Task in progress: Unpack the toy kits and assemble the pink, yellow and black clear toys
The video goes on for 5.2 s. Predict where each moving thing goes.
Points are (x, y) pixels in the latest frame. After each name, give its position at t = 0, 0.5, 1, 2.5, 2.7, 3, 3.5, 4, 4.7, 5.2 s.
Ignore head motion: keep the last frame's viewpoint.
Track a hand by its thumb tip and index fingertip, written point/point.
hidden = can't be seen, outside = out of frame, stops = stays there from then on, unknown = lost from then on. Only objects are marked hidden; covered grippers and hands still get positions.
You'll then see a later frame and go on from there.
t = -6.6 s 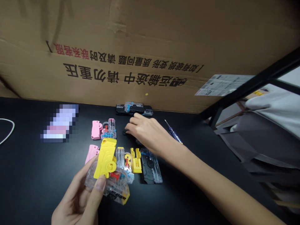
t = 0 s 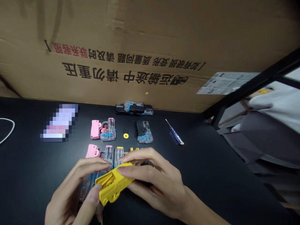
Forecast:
yellow plastic toy grip: (115, 182) (119, 191) (121, 202) (132, 131) stops
clear toy gun body with yellow tip: hidden hidden (95, 201) (94, 188) (92, 181) (87, 172) (108, 171) (116, 184) (115, 180) (111, 165)
right hand: (126, 178)/(118, 172) outside/(112, 170) outside/(103, 177) (128, 139)/(127, 124) (128, 140)/(127, 119) (131, 139)/(129, 118) (113, 176)/(106, 151) (138, 178)/(113, 185) outside/(112, 177) (113, 175)/(112, 153)

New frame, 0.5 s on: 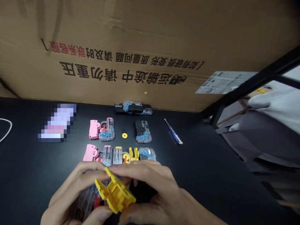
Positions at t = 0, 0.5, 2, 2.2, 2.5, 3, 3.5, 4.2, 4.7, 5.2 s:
yellow plastic toy grip: (115, 191) (118, 202) (131, 131) stops
clear toy gun body with yellow tip: hidden (92, 201) (91, 188) (89, 182) (84, 172) (105, 171) (113, 184) (112, 180) (108, 165) (117, 146)
right hand: outside/(109, 170) outside/(100, 177) (127, 139)/(125, 123) (127, 139)/(125, 118) (129, 139)/(127, 118) (111, 176)/(103, 151) (134, 179)/(110, 186) outside/(110, 177) (111, 175)/(110, 153) (120, 160)/(119, 138)

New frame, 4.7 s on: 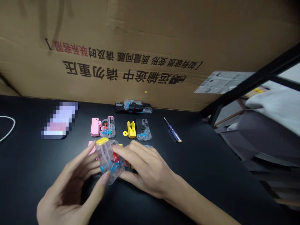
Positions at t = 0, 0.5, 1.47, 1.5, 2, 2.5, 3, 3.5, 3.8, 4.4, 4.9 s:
clear toy gun body with yellow tip: (111, 160) (118, 142) (122, 130) stops
left hand: (108, 167)/(93, 149) (100, 163)/(79, 137) (94, 164)/(82, 145) (94, 163)/(82, 145) (94, 163)/(83, 147) stops
right hand: (113, 169)/(112, 149) (122, 156)/(121, 135) (121, 142)/(123, 128) (121, 142)/(123, 128) (122, 143)/(123, 129) (121, 143)/(124, 131) (122, 140)/(123, 129) (130, 120)/(126, 120) (130, 120)/(126, 123) (130, 119)/(125, 123) (128, 123)/(125, 122)

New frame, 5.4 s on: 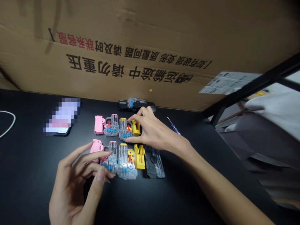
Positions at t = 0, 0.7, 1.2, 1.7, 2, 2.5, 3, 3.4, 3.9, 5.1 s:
clear toy gun with black grip: hidden hidden hidden hidden (146, 128) (146, 128) (146, 128) (146, 128) (148, 128) (153, 128)
right hand: (124, 141)/(128, 123) (125, 139)/(128, 123) (124, 140)/(129, 124) (124, 139)/(128, 122) (130, 133)/(133, 118) (133, 130)/(134, 120) (133, 130)/(133, 120) (140, 128)/(139, 117) (144, 130)/(145, 116) (144, 137)/(146, 115)

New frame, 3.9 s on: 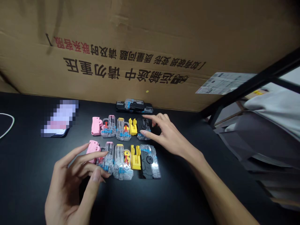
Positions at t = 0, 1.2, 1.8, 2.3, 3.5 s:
clear toy gun with black grip: (144, 128) (149, 128) (145, 132) (114, 173) (111, 173)
left hand: (97, 162)/(87, 147) (98, 163)/(87, 147) (100, 167)/(86, 148) (110, 176)/(101, 170) (94, 160)/(104, 147)
right hand: (140, 130)/(141, 117) (140, 138)/(143, 116) (134, 149)/(141, 107) (113, 203)/(109, 150) (134, 168)/(134, 156)

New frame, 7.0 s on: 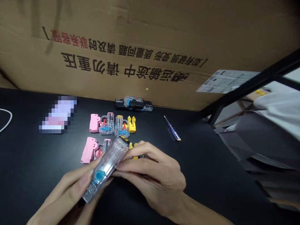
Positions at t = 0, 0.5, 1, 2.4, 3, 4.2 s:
clear toy gun with black grip: (104, 170) (99, 163) (96, 158) (95, 155) stops
small black round cap: hidden (113, 168) (135, 147) (142, 128) stops
right hand: (116, 171)/(112, 172) (112, 169)/(116, 167) (127, 147)/(136, 144) (142, 128)/(140, 127) (143, 125)/(140, 128) (143, 123)/(142, 124)

